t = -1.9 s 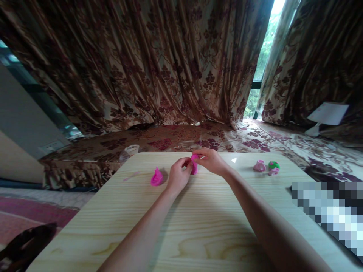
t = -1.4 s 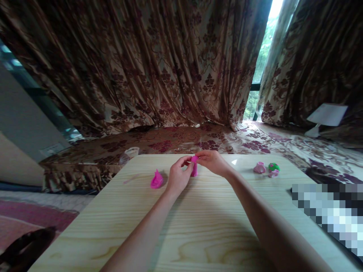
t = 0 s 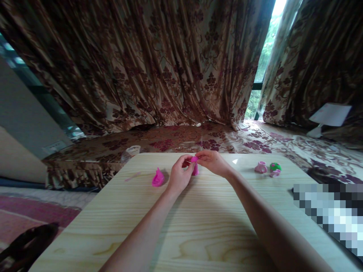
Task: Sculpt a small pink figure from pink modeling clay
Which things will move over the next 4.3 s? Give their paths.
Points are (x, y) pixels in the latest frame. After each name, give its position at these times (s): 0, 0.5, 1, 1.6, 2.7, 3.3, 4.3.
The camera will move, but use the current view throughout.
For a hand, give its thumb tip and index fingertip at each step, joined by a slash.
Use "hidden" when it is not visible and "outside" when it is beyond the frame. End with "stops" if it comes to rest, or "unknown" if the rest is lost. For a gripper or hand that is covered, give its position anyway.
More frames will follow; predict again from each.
pink clay lump: (158, 179) (158, 179) (158, 179) (158, 179) (159, 183) (172, 177) (196, 188)
left hand: (196, 162)/(194, 158) (194, 164)/(194, 160) (193, 161)/(194, 160) (190, 160)/(193, 158) (163, 161)/(162, 159) (171, 174)/(178, 174) (191, 187)/(196, 194)
right hand: (196, 161)/(195, 157) (196, 162)/(195, 159) (197, 159)/(194, 159) (196, 161)/(195, 159) (199, 157)/(195, 153) (178, 181)/(172, 167) (193, 191)/(189, 191)

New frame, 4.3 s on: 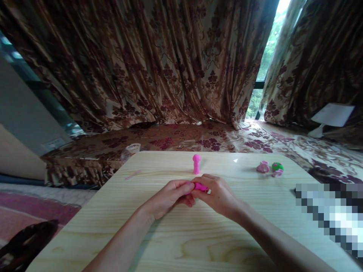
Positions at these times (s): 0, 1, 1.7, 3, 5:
pink clay lump: (198, 187) (202, 185) (189, 179) (162, 174) (160, 182)
small pink clay piece: hidden hidden (210, 180) (211, 189) hidden
left hand: (193, 186)/(199, 193) (197, 183)/(200, 194) (193, 181)/(195, 170) (167, 174)/(170, 170) (187, 191)/(204, 177)
right hand: (195, 191)/(191, 190) (201, 187)/(199, 191) (210, 170)/(207, 183) (202, 189)/(196, 188) (169, 235)/(166, 192)

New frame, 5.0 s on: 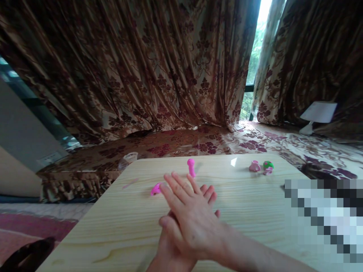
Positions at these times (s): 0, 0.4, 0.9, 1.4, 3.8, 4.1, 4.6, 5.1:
left hand: (179, 194)/(196, 180) (174, 191)/(203, 182) (169, 186)/(188, 172) (168, 179)/(187, 165) (162, 191)/(180, 174) (172, 184)/(186, 167) (213, 168)/(222, 158) (220, 193)/(233, 193)
right hand: (163, 235)/(159, 196) (163, 234)/(159, 199) (169, 231)/(159, 202) (166, 243)/(155, 207) (151, 217)/(154, 186) (150, 236)/(147, 197) (208, 194)/(206, 169) (219, 172)/(215, 161)

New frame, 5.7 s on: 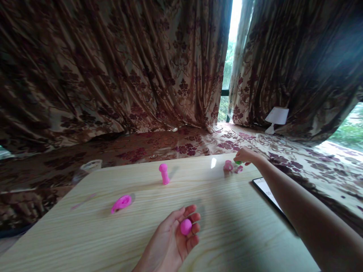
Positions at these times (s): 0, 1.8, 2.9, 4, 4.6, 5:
small pink clay piece: (186, 227) hidden hidden (168, 192) stops
green and pink clay figurine: (238, 162) (231, 161) stops

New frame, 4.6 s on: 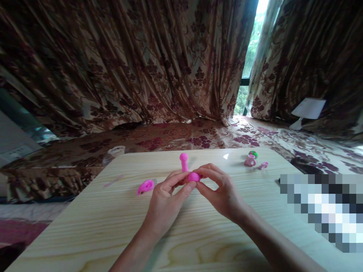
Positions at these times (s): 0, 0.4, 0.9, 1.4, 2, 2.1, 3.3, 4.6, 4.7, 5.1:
left hand: (194, 184)/(195, 172) (195, 185)/(196, 175) (194, 184)/(193, 174) (193, 184)/(195, 176) (189, 185)/(193, 182) (189, 184)/(193, 178) (193, 185)/(196, 179) stops
right hand: (197, 184)/(192, 177) (198, 183)/(194, 180) (200, 181)/(192, 177) (201, 183)/(192, 179) (196, 186)/(189, 184) (197, 185)/(189, 182) (199, 183)/(196, 183) (198, 183)/(195, 171) (200, 180)/(196, 174) (200, 183)/(193, 180)

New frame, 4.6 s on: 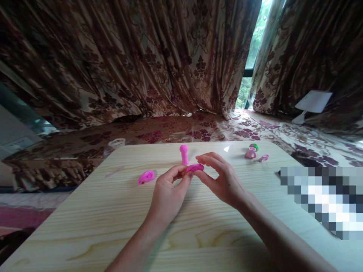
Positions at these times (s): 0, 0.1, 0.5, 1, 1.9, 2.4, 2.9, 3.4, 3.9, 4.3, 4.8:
right hand: (198, 173)/(195, 161) (200, 170)/(196, 164) (199, 172)/(193, 169) (200, 170)/(195, 169) (198, 172)/(196, 168) (199, 172)/(196, 164) (199, 171)/(196, 172) (199, 172)/(194, 171) (200, 170)/(196, 173) (198, 173)/(192, 170) (200, 171)/(196, 169)

